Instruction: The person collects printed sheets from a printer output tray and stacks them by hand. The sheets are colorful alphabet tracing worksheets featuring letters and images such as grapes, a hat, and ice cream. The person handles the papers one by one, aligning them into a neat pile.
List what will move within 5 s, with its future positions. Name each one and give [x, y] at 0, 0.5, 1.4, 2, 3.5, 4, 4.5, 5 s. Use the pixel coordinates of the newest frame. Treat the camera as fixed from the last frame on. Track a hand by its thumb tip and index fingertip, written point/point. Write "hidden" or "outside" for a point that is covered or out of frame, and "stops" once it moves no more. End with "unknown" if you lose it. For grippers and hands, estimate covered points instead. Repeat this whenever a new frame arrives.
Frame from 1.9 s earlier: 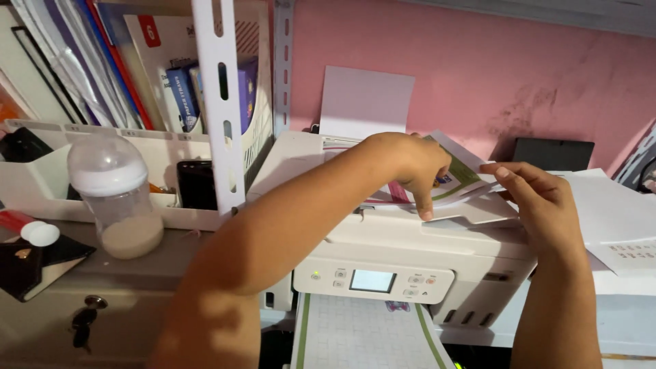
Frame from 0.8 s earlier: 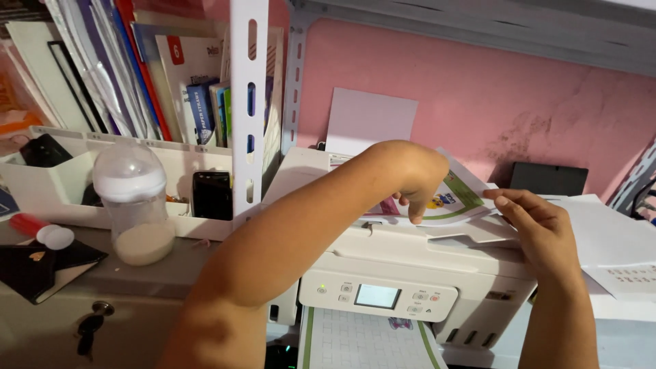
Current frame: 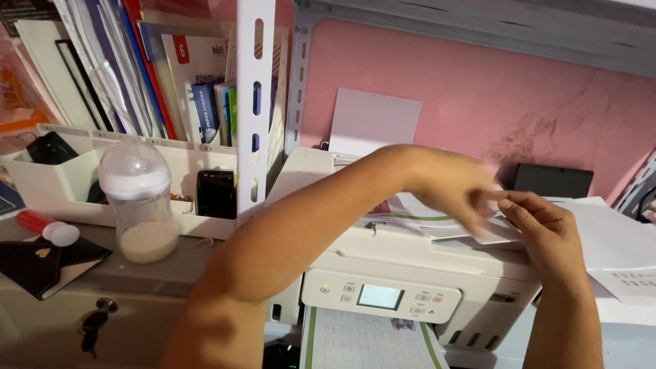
stack of colorful alphabet worksheets: [422, 209] [427, 191] [429, 218] [449, 221] [446, 218] [450, 216] [449, 214] [445, 220]
left hand: [486, 239]/[473, 214] [532, 351]/[530, 331] [537, 207]/[553, 210] [486, 207]/[503, 181] [476, 188]/[489, 187] [471, 189]/[476, 185] [483, 200]/[482, 188] [492, 211]/[484, 191]
right hand: [501, 203]/[492, 196] [503, 202]/[495, 195] [527, 215]/[531, 182] [507, 210]/[504, 185] [506, 206]/[506, 178] [510, 202]/[505, 182] [509, 205]/[508, 183] [512, 206]/[510, 187]

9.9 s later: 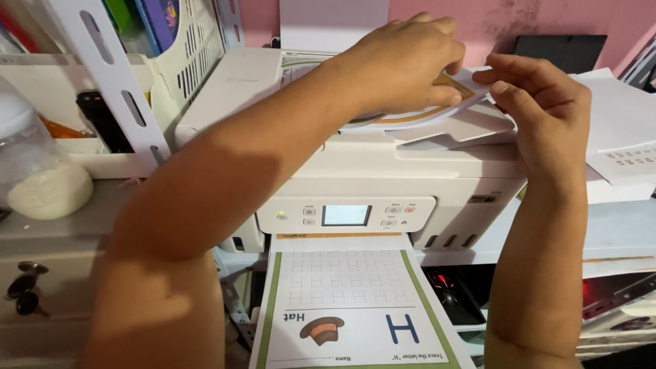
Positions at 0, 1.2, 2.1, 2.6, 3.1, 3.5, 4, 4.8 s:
left hand: [456, 98]/[447, 80] [453, 96]/[443, 83] [449, 103]/[446, 83] [452, 98]/[448, 79] [451, 100]/[442, 84] [451, 107]/[442, 87] [453, 114]/[443, 86] [452, 114]/[443, 91]

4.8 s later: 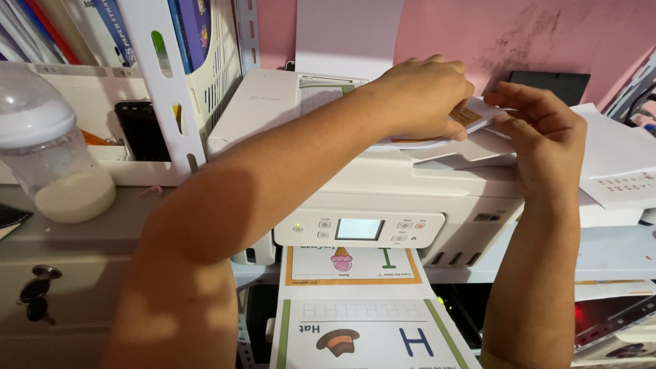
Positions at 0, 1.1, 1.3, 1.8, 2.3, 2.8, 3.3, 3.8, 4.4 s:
stack of colorful alphabet worksheets: [430, 139] [432, 139] [435, 141] [424, 143] [365, 99] stops
left hand: [462, 138]/[452, 117] [463, 124]/[456, 113] [458, 118]/[461, 114] [465, 116]/[464, 111] [467, 116]/[469, 104] [468, 129]/[468, 109] [460, 106]/[477, 102] [462, 107]/[478, 108] [462, 108]/[482, 106]
right hand: [496, 119]/[500, 88] [497, 124]/[501, 87] [495, 123]/[502, 85] [496, 120]/[497, 111] [491, 116]/[491, 94] [495, 114]/[493, 101] [497, 115]/[495, 98] stops

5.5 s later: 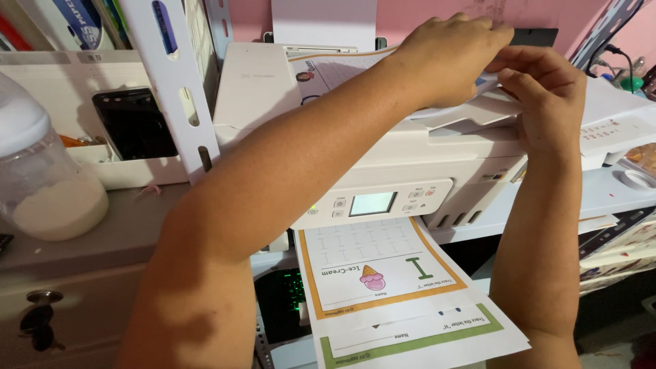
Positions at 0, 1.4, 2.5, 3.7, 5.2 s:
stack of colorful alphabet worksheets: [359, 70] [359, 69] [400, 79] [397, 79] [404, 83]
left hand: [469, 76]/[493, 58] [474, 85]/[492, 58] outside outside outside
right hand: [503, 75]/[501, 53] [503, 74]/[500, 55] [498, 72]/[497, 59] [498, 74]/[493, 64] [497, 76]/[493, 64]

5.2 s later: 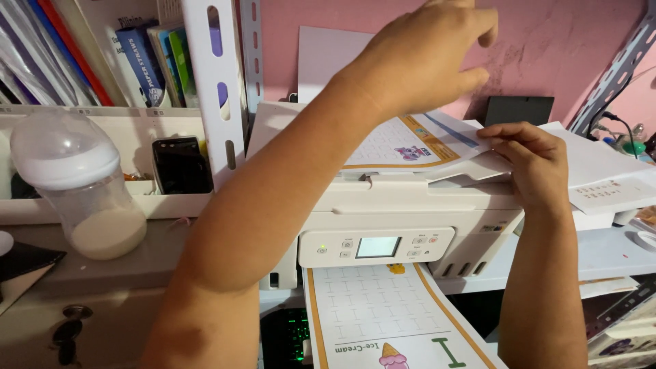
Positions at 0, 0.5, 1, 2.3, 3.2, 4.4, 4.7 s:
stack of colorful alphabet worksheets: [410, 144] [426, 157] [433, 160] [437, 158] [433, 155] stops
left hand: [479, 74]/[482, 50] [470, 122]/[483, 119] [476, 147]/[482, 125] [485, 142]/[488, 137] [480, 147]/[481, 131] [474, 141]/[486, 125] [478, 143]/[488, 129]
right hand: [492, 142]/[487, 132] [492, 143]/[490, 128] [493, 145]/[495, 114] [499, 140]/[502, 123] [491, 131]/[502, 128] [489, 136]/[496, 125] [489, 135]/[492, 131]

